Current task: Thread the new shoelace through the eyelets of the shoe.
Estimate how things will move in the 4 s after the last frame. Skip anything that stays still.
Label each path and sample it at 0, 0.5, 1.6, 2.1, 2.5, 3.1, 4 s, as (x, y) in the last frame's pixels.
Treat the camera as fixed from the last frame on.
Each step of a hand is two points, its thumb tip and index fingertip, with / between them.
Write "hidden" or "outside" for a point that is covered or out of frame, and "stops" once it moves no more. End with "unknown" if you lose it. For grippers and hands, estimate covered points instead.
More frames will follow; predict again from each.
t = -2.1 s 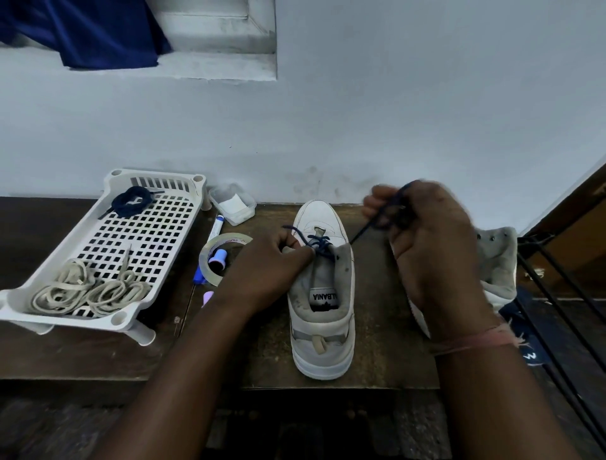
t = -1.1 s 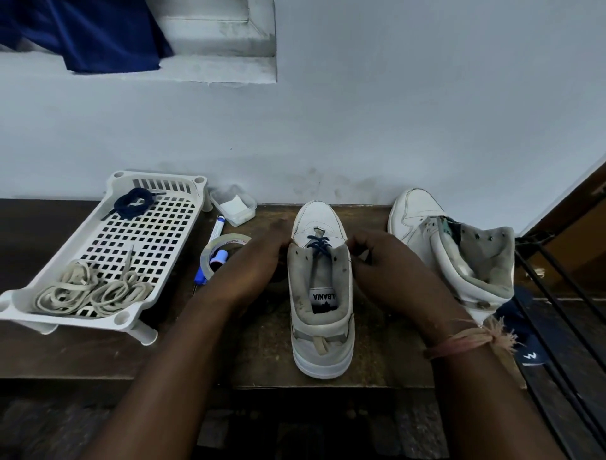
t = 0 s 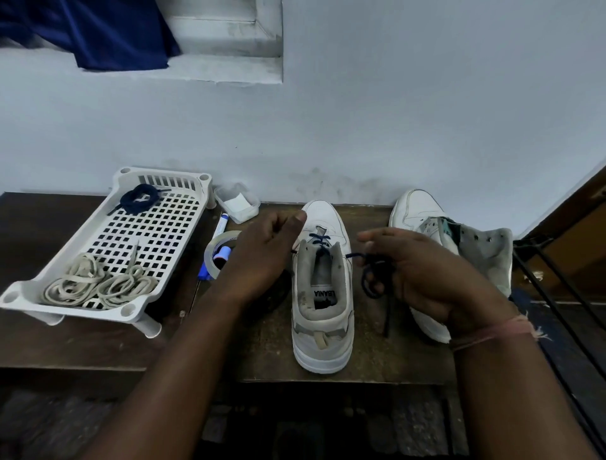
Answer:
navy blue shoelace: (355, 255) (372, 253) (324, 237) (319, 239) (328, 242) (323, 236) (323, 235)
left hand: (304, 210)/(298, 234) (373, 264)/(360, 244) (319, 221)/(328, 218) (324, 212)/(306, 213) (307, 253)/(302, 271) (308, 250)/(316, 249) (310, 250)/(317, 249)
right hand: (367, 245)/(355, 246) (386, 193)/(363, 176) (335, 227)/(318, 201) (331, 227)/(314, 217) (319, 243)/(317, 246) (326, 242)/(324, 244) (321, 245)/(318, 247)

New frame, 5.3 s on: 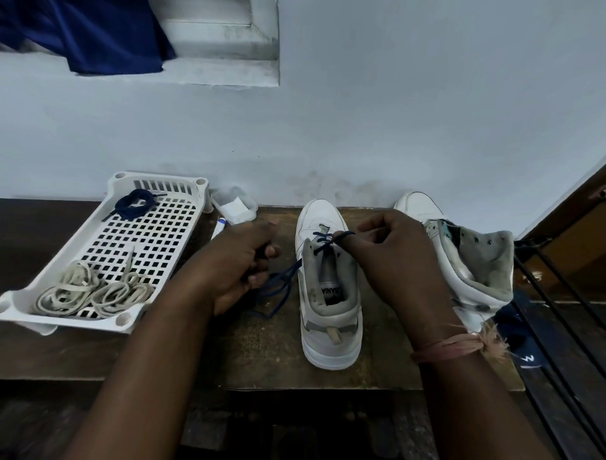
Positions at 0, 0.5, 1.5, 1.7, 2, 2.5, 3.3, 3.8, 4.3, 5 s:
navy blue shoelace: (294, 267) (284, 275) (292, 257) (283, 240) (285, 284) (310, 203) (327, 238) (327, 238) (330, 239) (326, 235)
left hand: (279, 220)/(270, 236) (287, 260)/(253, 296) (294, 257)/(273, 275) (272, 202)/(276, 232) (300, 199)/(324, 209) (266, 204)/(274, 208) (326, 220)/(337, 199) (336, 228)/(340, 232) (336, 243)/(332, 246) (336, 240)/(333, 246)
right hand: (336, 227)/(357, 232) (354, 239)/(351, 235) (349, 228)/(350, 232) (315, 220)/(324, 230) (287, 239)/(288, 251) (364, 199)/(356, 196) (344, 219)/(334, 213) (341, 238)/(340, 259) (352, 246)/(342, 253) (348, 251)/(338, 250)

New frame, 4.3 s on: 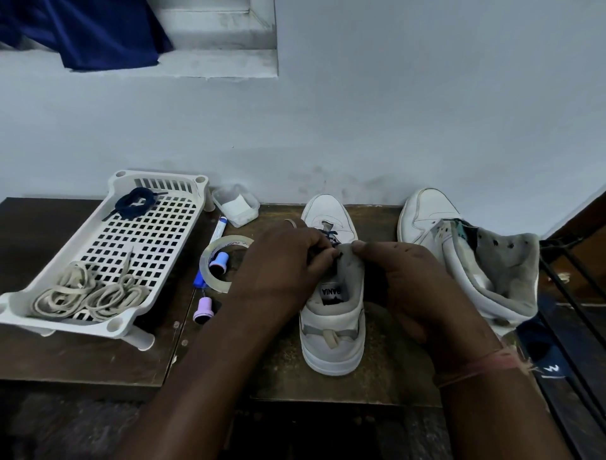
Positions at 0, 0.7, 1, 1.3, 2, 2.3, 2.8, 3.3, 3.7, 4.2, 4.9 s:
navy blue shoelace: (331, 241) (327, 237) (328, 249) (331, 244) (332, 243) (329, 241) (331, 238) (327, 236) (326, 238) (329, 239) (342, 229)
left hand: (338, 246)/(333, 249) (337, 243)/(335, 249) (338, 254)/(329, 239) (336, 255)/(317, 229) (329, 250)/(313, 222) (323, 251)/(319, 236) (324, 243)/(320, 245) (319, 227)/(324, 257) (307, 228)/(289, 251) (308, 217)/(296, 228) (330, 240)/(323, 222)
right hand: (356, 249)/(344, 256) (351, 254)/(340, 254) (361, 239)/(353, 251) (435, 184)/(427, 176) (431, 186)/(430, 202) (353, 248)/(363, 280) (363, 247)/(359, 227) (344, 230)/(355, 271) (358, 236)/(376, 265) (371, 238)/(364, 228) (357, 214)/(348, 209)

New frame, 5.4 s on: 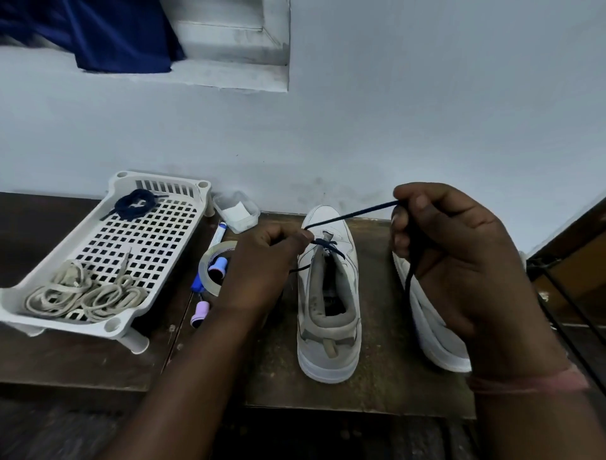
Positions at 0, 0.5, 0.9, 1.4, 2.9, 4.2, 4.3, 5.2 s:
navy blue shoelace: (346, 216) (347, 199) (350, 215) (347, 234) (329, 245) (296, 242) (288, 254) (291, 260)
left hand: (311, 230)/(314, 236) (298, 224)/(300, 216) (335, 228)/(351, 236) (329, 223)/(336, 224) (317, 253)/(315, 262) (250, 208)/(238, 204) (224, 215)/(213, 204) (254, 205)/(251, 224)
right hand: (416, 206)/(397, 199) (372, 231)/(366, 199) (387, 212)/(387, 201) (376, 238)/(368, 231) (339, 244)/(334, 243) (340, 259)/(361, 257) (338, 256)/(361, 260) (349, 252)/(359, 263)

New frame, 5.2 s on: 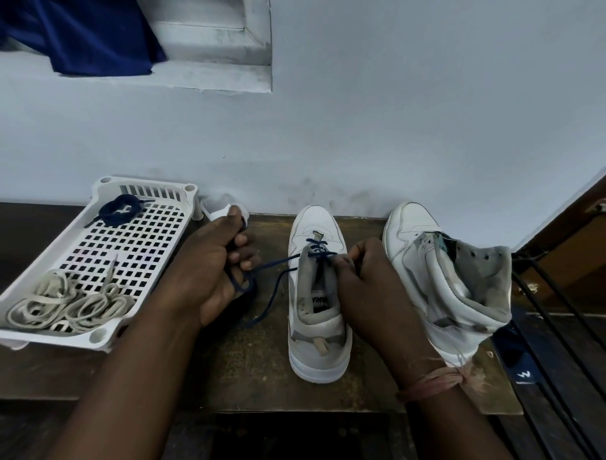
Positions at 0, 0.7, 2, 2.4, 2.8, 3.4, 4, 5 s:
navy blue shoelace: (279, 263) (293, 276) (298, 232) (300, 233) (319, 238) (315, 252) (324, 258) (189, 345)
left hand: (240, 208)/(238, 228) (283, 250)/(273, 272) (239, 210)/(248, 212) (269, 216)/(279, 231) (301, 229)/(312, 220) (326, 240)/(328, 242) (334, 257)/(333, 257) (333, 256)/(330, 251)
right hand: (337, 252)/(348, 264) (343, 253)/(351, 258) (365, 208)/(349, 238) (357, 227)/(333, 226) (341, 237)/(334, 239) (335, 253)/(338, 265) (346, 258)/(336, 265) (343, 253)/(332, 264)

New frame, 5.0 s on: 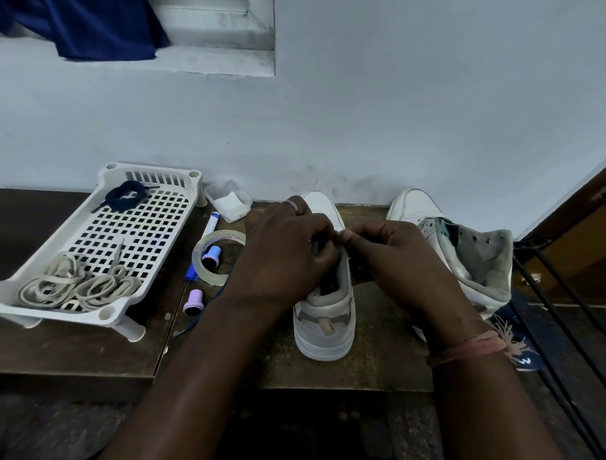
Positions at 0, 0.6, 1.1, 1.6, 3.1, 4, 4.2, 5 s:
navy blue shoelace: (194, 322) (193, 323) (309, 239) (321, 224) (321, 227) (190, 326) (207, 313) (217, 298)
left hand: (335, 238)/(332, 234) (334, 236)/(328, 238) (331, 238)/(332, 238) (333, 236)/(330, 238) (326, 233)/(326, 238) (327, 224)/(327, 226) (333, 229)/(331, 232) (338, 226)/(331, 225)

